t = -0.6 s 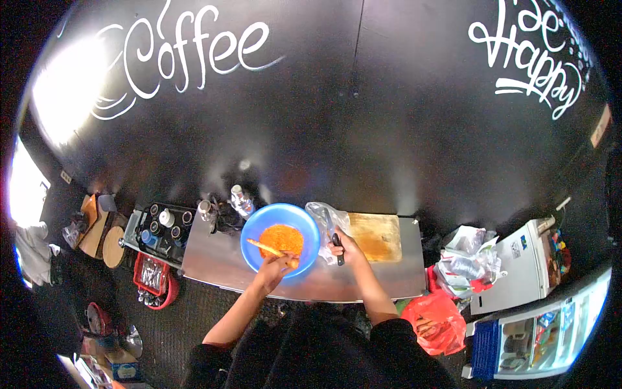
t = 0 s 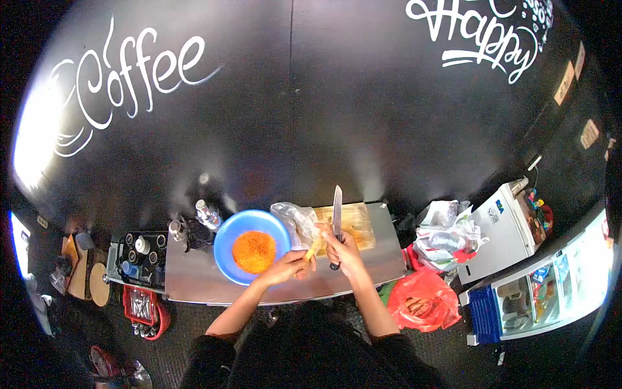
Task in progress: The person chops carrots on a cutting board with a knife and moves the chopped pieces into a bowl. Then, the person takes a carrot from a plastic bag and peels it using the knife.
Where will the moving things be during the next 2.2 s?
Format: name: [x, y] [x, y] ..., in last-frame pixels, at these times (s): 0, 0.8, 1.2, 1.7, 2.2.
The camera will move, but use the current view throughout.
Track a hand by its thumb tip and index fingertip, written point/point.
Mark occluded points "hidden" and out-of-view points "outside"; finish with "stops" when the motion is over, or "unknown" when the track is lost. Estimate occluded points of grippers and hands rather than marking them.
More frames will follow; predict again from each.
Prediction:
carrot: [314, 248] [349, 226] [355, 226] [367, 223] [368, 217]
black-handled kitchen knife: [336, 226] [354, 233] [358, 229] [367, 230] [367, 223]
left hand: [308, 260]/[312, 265] [347, 229]/[352, 228] [350, 229]/[352, 226] [357, 226]/[357, 223] [366, 221]/[368, 214]
right hand: [326, 233]/[320, 229] [365, 239]/[362, 220] [364, 239]/[361, 222] [370, 230]/[368, 215] [375, 232]/[369, 213]

